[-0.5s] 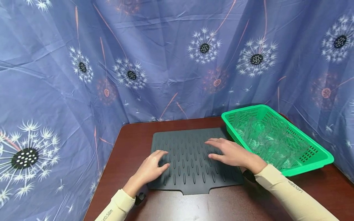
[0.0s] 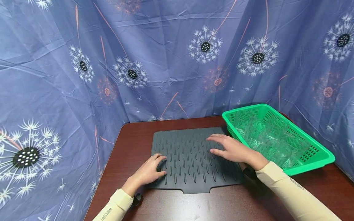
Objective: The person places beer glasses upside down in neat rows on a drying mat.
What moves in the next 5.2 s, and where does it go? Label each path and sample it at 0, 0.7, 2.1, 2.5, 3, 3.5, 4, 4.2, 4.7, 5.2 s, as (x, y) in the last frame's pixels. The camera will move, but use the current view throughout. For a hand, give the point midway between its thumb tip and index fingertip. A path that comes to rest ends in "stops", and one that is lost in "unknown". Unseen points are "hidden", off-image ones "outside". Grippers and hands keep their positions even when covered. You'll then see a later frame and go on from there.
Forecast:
clear glass beer mug: (245, 125) (245, 125) (245, 125) (245, 125) (245, 125) (245, 125) (242, 121) (241, 119) (240, 115) (239, 110)
left hand: (169, 165) (169, 170) stops
right hand: (211, 146) (216, 134) (243, 105) (245, 108) (242, 113) (242, 116) (242, 114) (243, 112) (242, 106) (242, 101)

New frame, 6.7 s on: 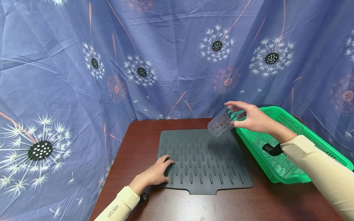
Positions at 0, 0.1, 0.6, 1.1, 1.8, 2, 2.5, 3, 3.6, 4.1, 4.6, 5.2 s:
clear glass beer mug: (224, 122) (221, 123) (213, 127) (209, 133) (206, 136) (205, 136) (202, 137) (201, 138) (196, 140) (192, 142) (190, 142) (187, 139)
left hand: (175, 172) (175, 172) (175, 172) (175, 172) (177, 173) (178, 170) (179, 166) (180, 160) (187, 142) (186, 138) (185, 137) (182, 133)
right hand: (232, 113) (230, 115) (226, 119) (223, 125) (222, 128) (221, 128) (220, 128) (218, 130) (214, 133) (210, 135) (208, 136) (206, 136)

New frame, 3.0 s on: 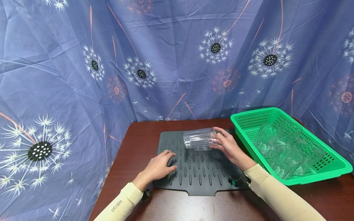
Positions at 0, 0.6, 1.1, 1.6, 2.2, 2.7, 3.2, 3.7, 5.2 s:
clear glass beer mug: (200, 139) (195, 142) (191, 143) (189, 143) (186, 140) (183, 137) (176, 136) (171, 134) (168, 133)
left hand: (179, 161) (186, 143) (185, 139) (184, 138) (181, 134) (177, 131) (172, 129) (168, 128) (169, 125)
right hand: (217, 131) (213, 134) (208, 136) (207, 137) (205, 137) (210, 135) (221, 131) (231, 126) (256, 124)

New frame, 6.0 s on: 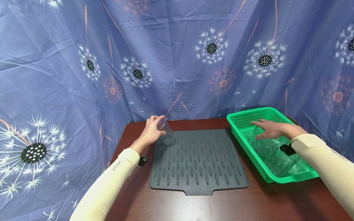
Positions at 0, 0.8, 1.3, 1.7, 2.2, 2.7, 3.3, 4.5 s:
left hand: (168, 124) (171, 125) (173, 125) (174, 125) (175, 124) (175, 125) (174, 124) (174, 146)

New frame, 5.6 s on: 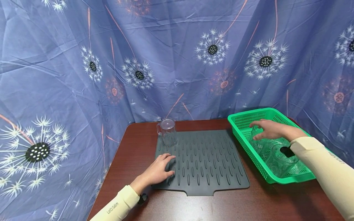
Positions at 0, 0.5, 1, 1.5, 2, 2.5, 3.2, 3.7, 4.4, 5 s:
clear glass beer mug: (258, 137) (258, 136) (257, 135) (256, 132) (254, 126) (251, 119) (240, 121) (229, 124) (217, 131) (211, 135)
left hand: (178, 164) (178, 170) (177, 171) (177, 171) (178, 172) (178, 172) (178, 171) (177, 171) (178, 172) (179, 169)
right hand: (254, 134) (254, 134) (254, 133) (255, 128) (255, 120) (255, 111) (248, 111) (242, 112) (231, 119) (225, 124)

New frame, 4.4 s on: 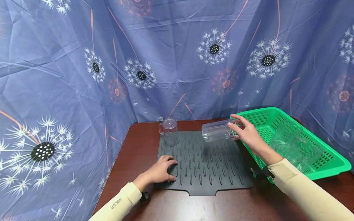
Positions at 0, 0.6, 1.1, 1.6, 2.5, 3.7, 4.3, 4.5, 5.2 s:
clear glass beer mug: (218, 131) (213, 134) (210, 139) (207, 142) (202, 145) (194, 136) (191, 132) stops
left hand: (180, 171) (181, 168) (183, 161) (191, 144) (192, 139) (196, 125) (194, 121) (195, 121) (198, 121)
right hand: (233, 119) (227, 124) (223, 129) (221, 132) (216, 137) (221, 133) (229, 134) (235, 137) (259, 144)

